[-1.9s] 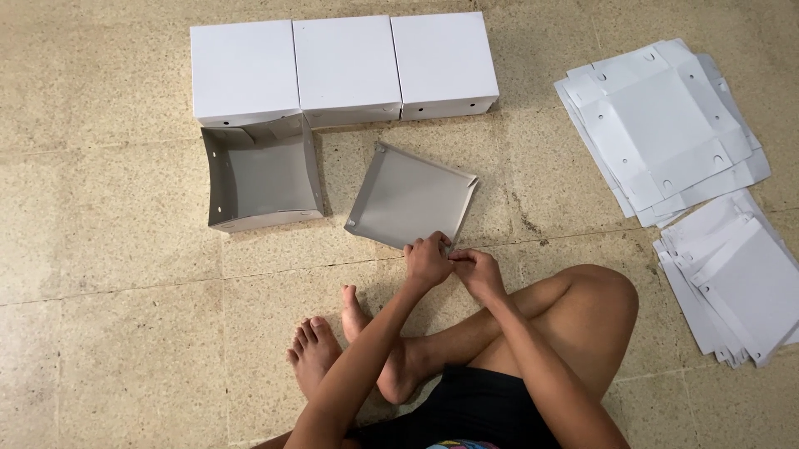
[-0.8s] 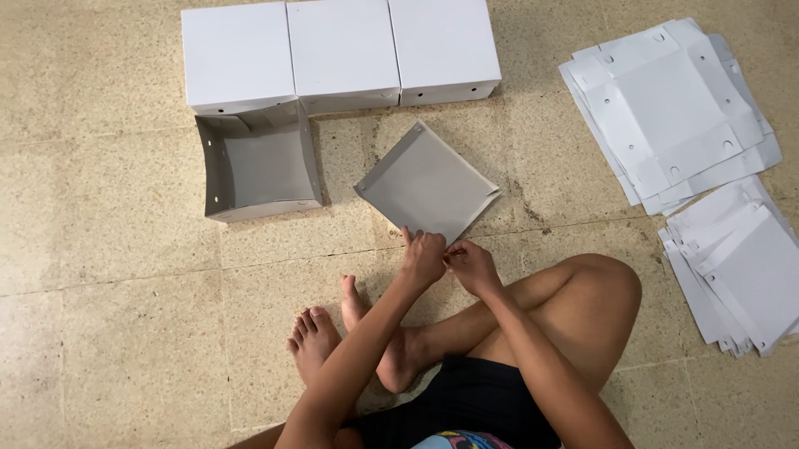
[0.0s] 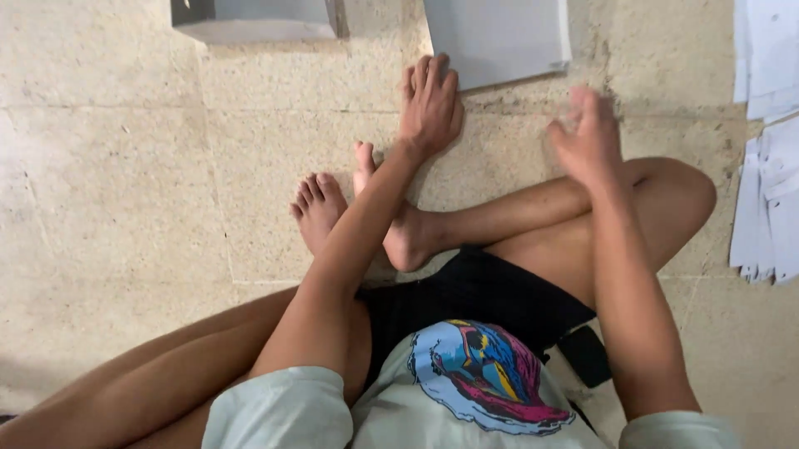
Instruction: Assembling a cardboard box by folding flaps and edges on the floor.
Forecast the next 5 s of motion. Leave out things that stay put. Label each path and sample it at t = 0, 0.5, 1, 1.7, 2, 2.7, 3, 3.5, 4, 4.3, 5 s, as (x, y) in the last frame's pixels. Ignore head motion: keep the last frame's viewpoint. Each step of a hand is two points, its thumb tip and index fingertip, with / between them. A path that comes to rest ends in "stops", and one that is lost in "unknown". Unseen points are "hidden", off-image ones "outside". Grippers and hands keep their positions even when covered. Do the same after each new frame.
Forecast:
shallow grey cardboard box lid: (497, 35) (500, 54) (498, 42) (492, 57) (478, 98) (469, 105) (469, 110) (470, 114) (471, 112) (475, 110) (468, 113)
left hand: (455, 102)/(450, 81) (459, 98)/(449, 89) (450, 95)/(436, 66) (437, 50)/(412, 22) (421, 73)/(421, 16) (425, 42)/(423, 31) (431, 45)/(427, 29) (432, 33)/(429, 28) (436, 28)/(437, 25) (442, 26)/(447, 21) (431, 25)/(431, 19)
right hand: (556, 125)/(573, 93) (559, 95)/(559, 72) (542, 95)/(559, 64) (551, 65)/(577, 46) (547, 70)/(565, 54) (559, 71)/(567, 54) (556, 73)/(559, 69) (553, 80)/(562, 64) (557, 75)/(559, 64) (558, 74)/(564, 70) (539, 76)/(554, 48)

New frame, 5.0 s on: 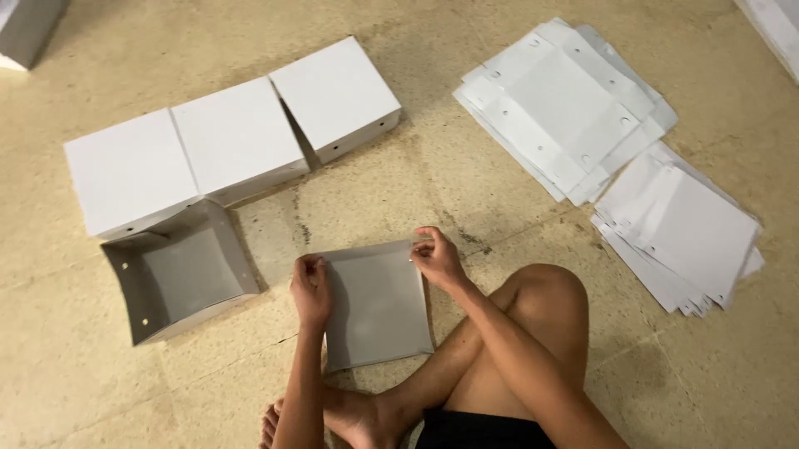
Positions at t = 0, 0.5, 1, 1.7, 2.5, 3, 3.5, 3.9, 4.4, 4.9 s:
shallow grey cardboard box lid: (375, 304) (378, 295) (387, 282) (396, 286) (371, 253) (353, 250) (334, 257) (339, 263) stops
left hand: (319, 262)/(319, 258) (320, 261)/(317, 241) (314, 247)/(315, 233) (334, 244)/(331, 236) (422, 317)/(416, 291) (409, 290)/(407, 282) (402, 255)/(401, 252) (405, 246)/(410, 240) stops
right hand: (414, 257)/(416, 234) (412, 248)/(414, 229) (423, 237)/(419, 224) (438, 225)/(428, 223) (429, 226)/(424, 218) (420, 225)/(423, 217) (412, 242)/(402, 240) (410, 241)/(411, 236) (414, 240)/(412, 242) (417, 239)/(413, 244)

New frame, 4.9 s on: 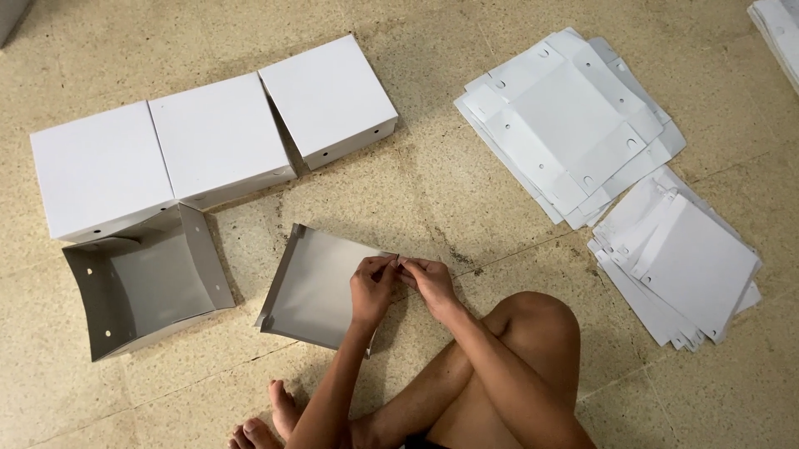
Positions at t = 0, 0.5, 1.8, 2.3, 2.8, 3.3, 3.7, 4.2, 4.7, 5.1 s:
shallow grey cardboard box lid: (325, 287) (329, 287) (329, 298) (327, 299) (327, 299) (329, 298) (332, 289) (363, 237) (351, 235) (343, 233)
left hand: (394, 263)/(396, 261) (396, 264)/(395, 261) (393, 269)/(393, 266) (389, 266)/(391, 265) (388, 267)/(390, 264) (389, 265)/(392, 265) (399, 278)/(400, 270) (365, 304)/(372, 304) (360, 301)/(359, 293) (354, 300)/(357, 279)
right hand: (402, 259)/(399, 263) (401, 260)/(400, 262) (402, 268)/(399, 265) (399, 271)/(399, 265) (399, 271)/(398, 264) (398, 265)/(401, 262) (406, 268)/(399, 254) (417, 252)/(433, 229) (418, 249)/(417, 236) (404, 258)/(406, 250)

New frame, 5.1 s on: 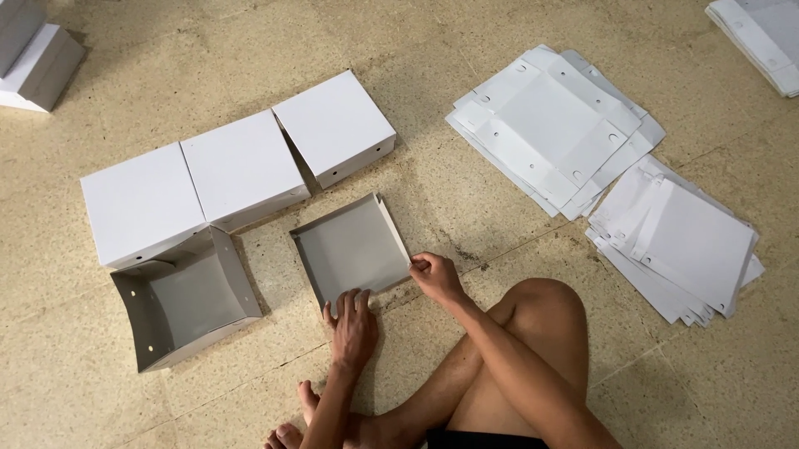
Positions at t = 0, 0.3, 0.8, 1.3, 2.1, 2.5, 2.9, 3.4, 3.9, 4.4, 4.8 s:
shallow grey cardboard box lid: (351, 252) (345, 256) (340, 262) (337, 274) (338, 284) (333, 284) stops
left hand: (366, 316)/(368, 295) (373, 314)/(376, 292) (398, 304)/(389, 293) (395, 308)/(389, 303) (397, 320)/(395, 317) (391, 321)/(390, 311) (393, 316)/(390, 308) (389, 310)/(392, 309) (391, 313)/(392, 312) (391, 311)/(390, 309) (389, 309)/(387, 306)
right hand: (409, 270)/(411, 264) (399, 285)/(403, 274) (396, 298)/(397, 289) (410, 315)/(409, 307) (397, 312)/(396, 306) stops

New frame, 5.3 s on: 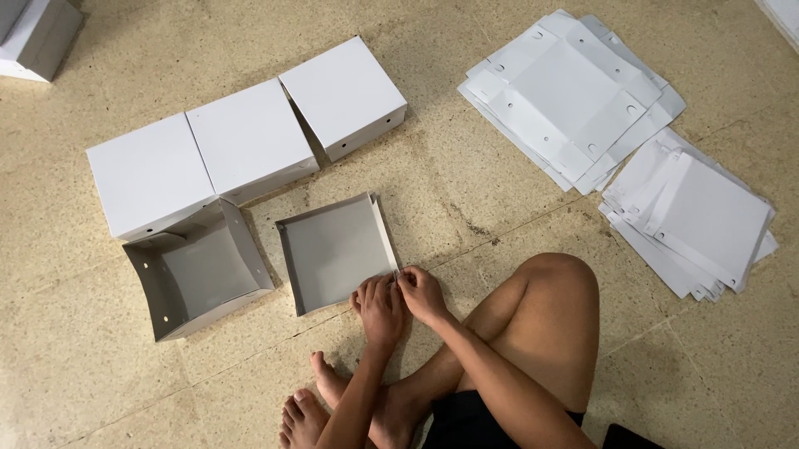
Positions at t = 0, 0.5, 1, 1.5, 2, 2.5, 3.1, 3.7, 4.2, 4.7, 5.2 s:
right hand: (402, 278)/(398, 279) (401, 276)/(398, 283) (393, 283)/(391, 284) (396, 283)/(396, 285) (396, 292)/(397, 298) (397, 292)/(397, 294) (396, 285)/(398, 287) (393, 282)/(396, 286) stops

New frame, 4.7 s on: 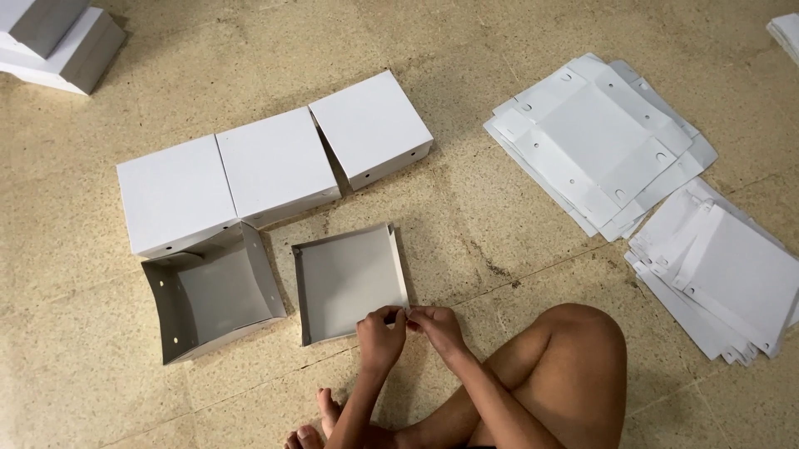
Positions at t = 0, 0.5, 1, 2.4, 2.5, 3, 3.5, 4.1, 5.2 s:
shallow grey cardboard box lid: (350, 282) (343, 278) (347, 282) (339, 282) (340, 284) (341, 286) (339, 285) stops

